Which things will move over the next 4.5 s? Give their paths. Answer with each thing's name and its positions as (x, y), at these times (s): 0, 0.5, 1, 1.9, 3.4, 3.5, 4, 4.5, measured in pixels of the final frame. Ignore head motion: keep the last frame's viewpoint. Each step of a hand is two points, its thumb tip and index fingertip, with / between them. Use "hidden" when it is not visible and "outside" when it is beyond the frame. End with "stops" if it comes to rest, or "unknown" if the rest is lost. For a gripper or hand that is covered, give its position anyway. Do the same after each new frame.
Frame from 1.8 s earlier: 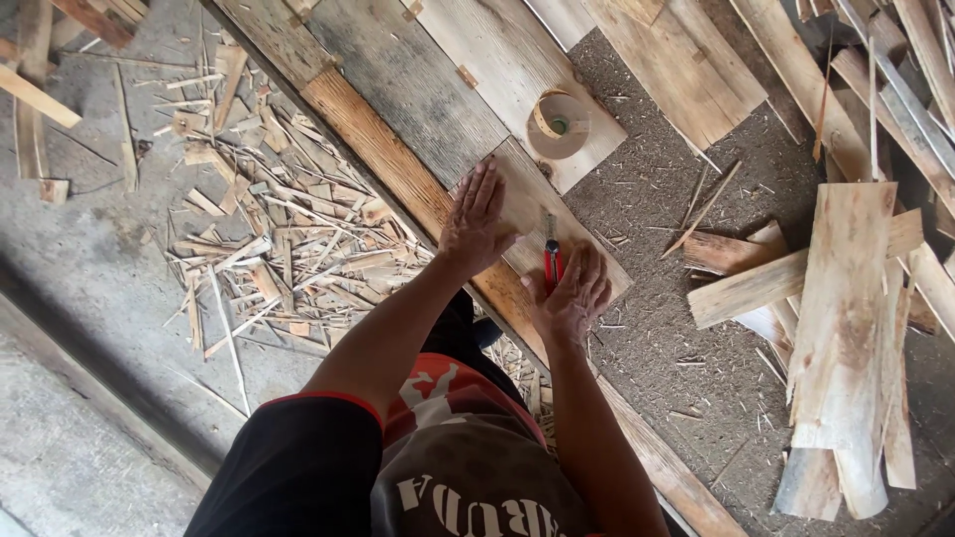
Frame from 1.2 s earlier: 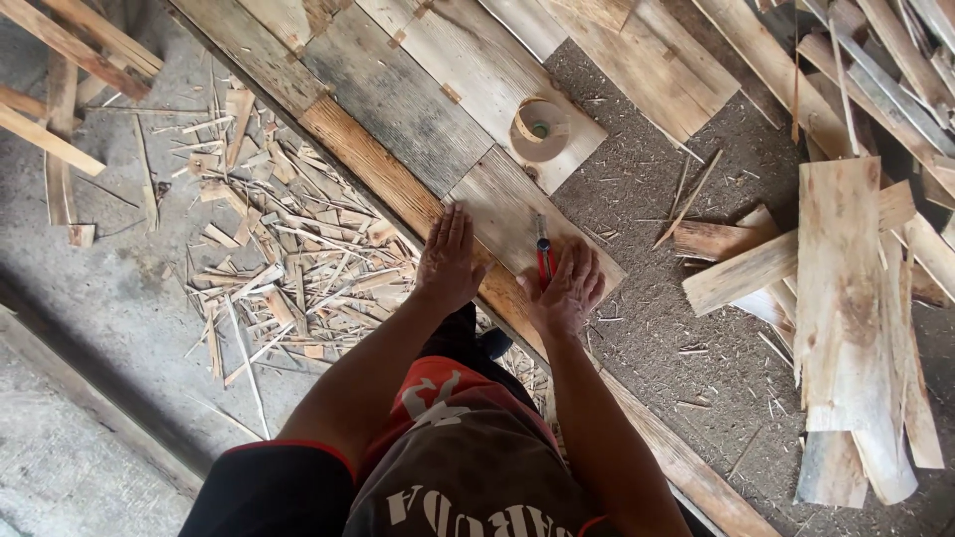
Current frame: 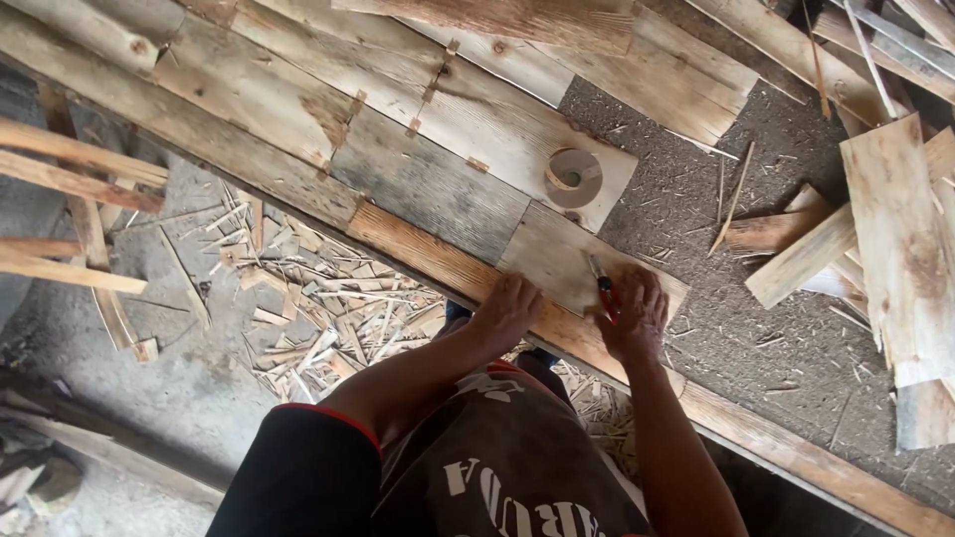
strip of brown tape: hidden hidden hidden hidden hidden hidden (723, 141) (550, 252)
left hand: (523, 313)/(531, 288) (523, 317)/(533, 299) (525, 321)/(535, 299) (531, 190)/(522, 192) (425, 57)/(423, 76) outside/(454, 19) (882, 41)/(857, 61) (472, 230)/(471, 238)
right hand: (584, 313)/(634, 271) (588, 321)/(636, 275) (580, 314)/(623, 269) (592, 317)/(633, 288) (599, 322)/(625, 305) stops

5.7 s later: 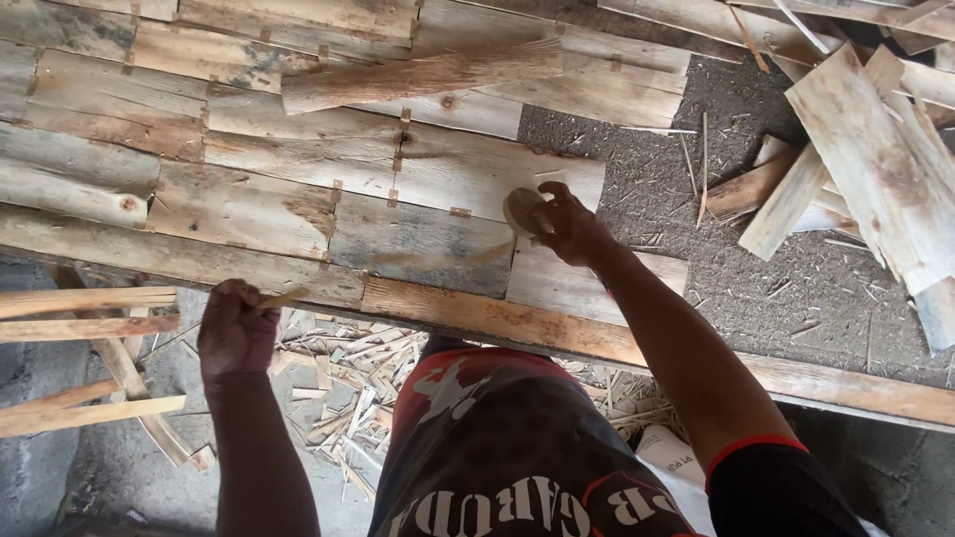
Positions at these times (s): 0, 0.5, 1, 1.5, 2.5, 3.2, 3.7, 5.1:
roll of brown tape: (525, 213) (499, 203) (489, 202) (503, 189) stops
red utility knife: hidden hidden hidden (641, 302) (601, 275) (482, 226) (474, 225) (536, 254)
strip of brown tape: (391, 261) (371, 232) (382, 251) (460, 252) (457, 243) (453, 239) (453, 240) outside
left hand: (228, 292)/(232, 290) (159, 264)/(128, 273) (455, 210)/(441, 197) (462, 221)/(458, 219) (453, 226)/(461, 204) (456, 228)/(468, 203) (457, 227)/(469, 202) (56, 249)/(41, 234)
right hand: (530, 245)/(530, 221) (516, 225)/(505, 208) (508, 212)/(490, 202) (535, 207)/(511, 184) (607, 283)/(613, 285) (507, 238)/(496, 221) (502, 240)/(488, 221) (541, 261)/(544, 249)

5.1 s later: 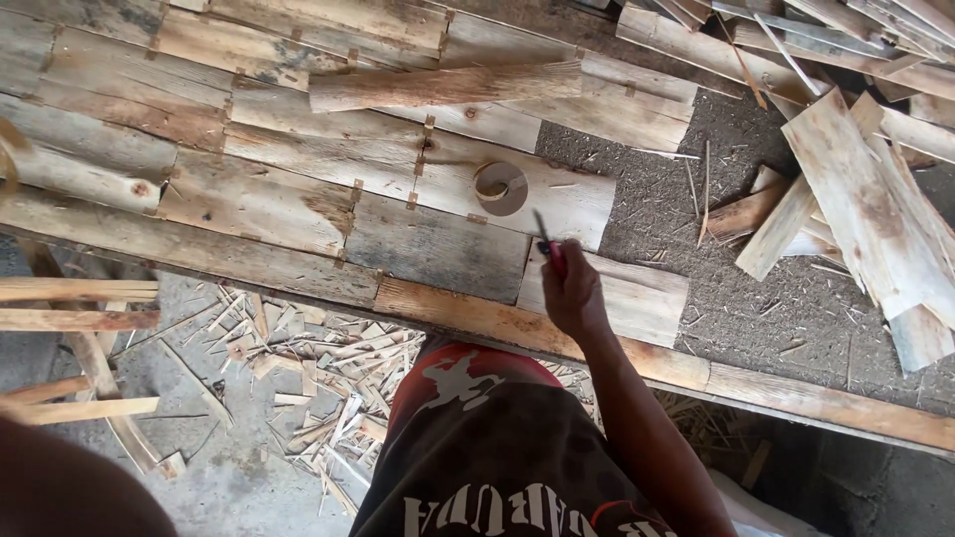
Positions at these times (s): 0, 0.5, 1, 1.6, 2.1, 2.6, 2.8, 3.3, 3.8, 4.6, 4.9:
red utility knife: (551, 251) (492, 250) (534, 242) (538, 251) (515, 248) (533, 285) (526, 283) (520, 281) (526, 287) (516, 284) (511, 280)
strip of brown tape: (9, 161) (376, 258) (404, 277) (394, 329) (495, 273) (470, 308) (470, 309) (461, 318) (453, 320) (459, 310) (453, 316)
left hand: (79, 199)/(65, 180) (484, 274)/(466, 240) (450, 300)/(453, 297) (263, 389)/(261, 380) (495, 280)/(490, 277) (490, 271)/(497, 253) (491, 274)/(500, 253) (494, 272)/(503, 259) (484, 266)/(482, 238) (474, 269)/(485, 253) (473, 272)/(488, 255)
right hand: (550, 259)/(553, 248) (478, 277)/(477, 269) (516, 256)/(515, 258) (525, 257)/(528, 263) (509, 260)/(508, 251) (537, 290)/(532, 277) (533, 295)/(530, 282) (532, 294)/(523, 279) (540, 304)/(535, 295) (524, 294)/(522, 285) (522, 290)/(519, 276)

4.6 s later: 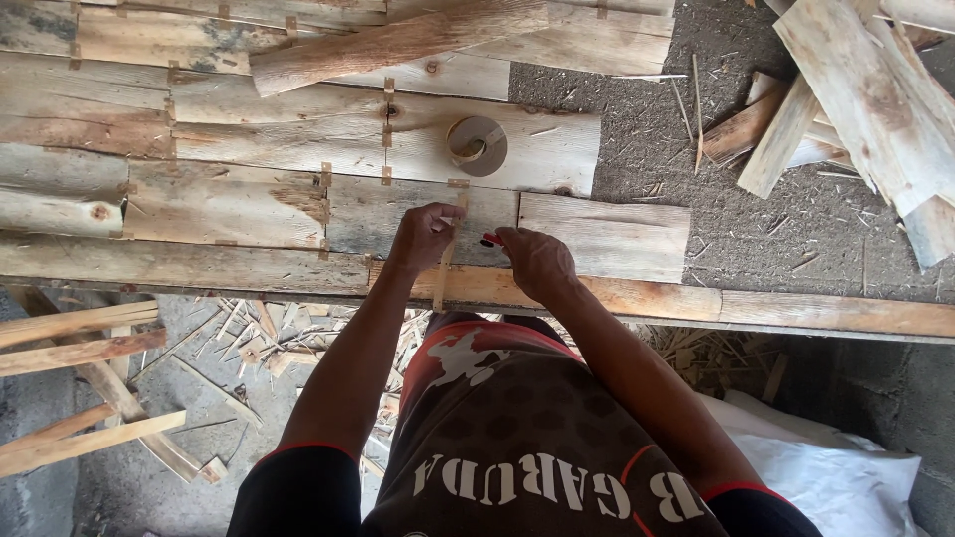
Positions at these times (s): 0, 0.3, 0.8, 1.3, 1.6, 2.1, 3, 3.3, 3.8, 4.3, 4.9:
left hand: (452, 229)/(462, 212) (451, 233)/(465, 213) (458, 230)/(468, 210) (463, 219)/(454, 191) (454, 219)/(451, 211) (453, 222)/(454, 203) (456, 219)/(465, 202) (452, 213)/(448, 209) (449, 217)/(448, 208) (452, 225)/(455, 205) (457, 216)/(455, 195)
right hand: (503, 248)/(501, 240) (502, 245)/(497, 230) (505, 249)/(497, 232) (513, 257)/(507, 249) (513, 252)/(510, 245) (501, 244)/(496, 229) (503, 243)/(496, 232) (510, 253)/(504, 243) (498, 244)/(498, 238) (493, 239)/(490, 223) (502, 249)/(500, 244)

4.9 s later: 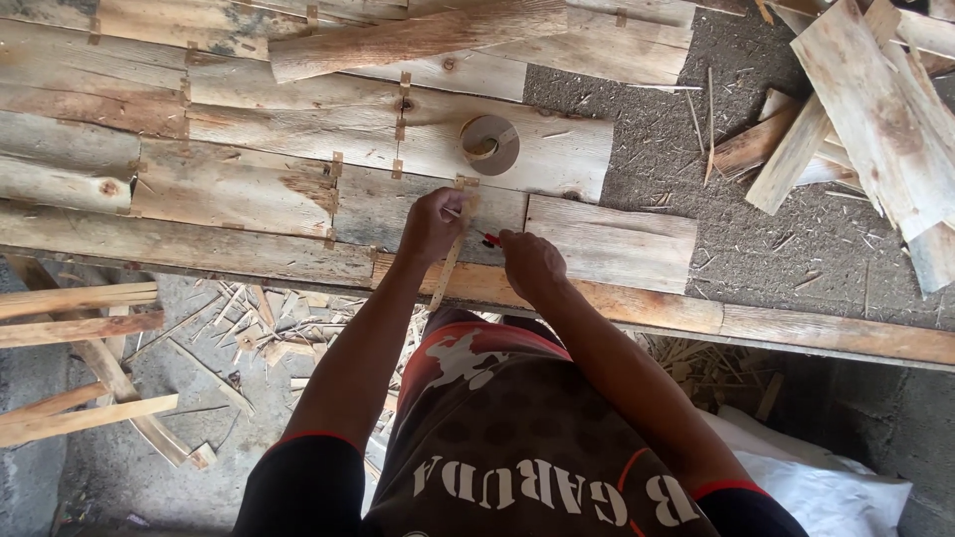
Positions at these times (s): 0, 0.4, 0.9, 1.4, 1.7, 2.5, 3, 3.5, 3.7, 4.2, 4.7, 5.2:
left hand: (467, 217)/(466, 196) (459, 216)/(458, 207) (456, 217)/(455, 204) (458, 225)/(466, 202) (460, 225)/(469, 204) (458, 218)/(458, 212) (460, 216)/(455, 207) (462, 225)/(471, 200) (460, 224)/(470, 200) (459, 220)/(469, 188) (458, 211)/(447, 195) (462, 214)/(457, 191)
right hand: (511, 253)/(509, 247) (517, 255)/(515, 248) (507, 246)/(503, 227) (505, 243)/(499, 223) (508, 245)/(498, 225) (522, 255)/(513, 240) (507, 245)/(504, 228) (504, 242)/(500, 223) (507, 244)/(499, 224) (513, 247)/(508, 238) stops

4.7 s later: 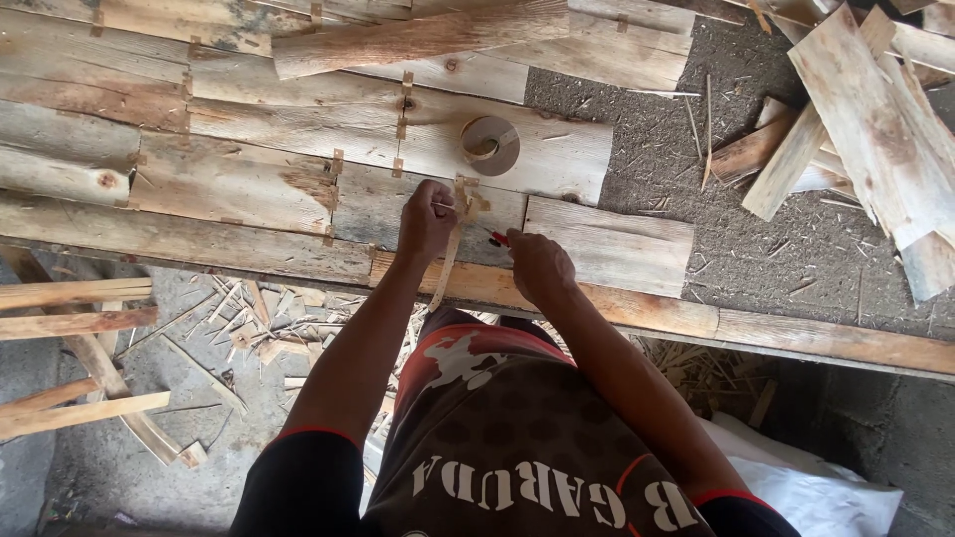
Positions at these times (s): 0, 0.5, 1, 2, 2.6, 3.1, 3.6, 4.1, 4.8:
left hand: (459, 211)/(448, 195) (463, 214)/(458, 191) (461, 221)/(470, 203) (471, 226)/(478, 203) (460, 220)/(460, 196) (464, 225)/(466, 208) (468, 226)/(475, 207) (466, 225)/(471, 200) (463, 217)/(460, 208)

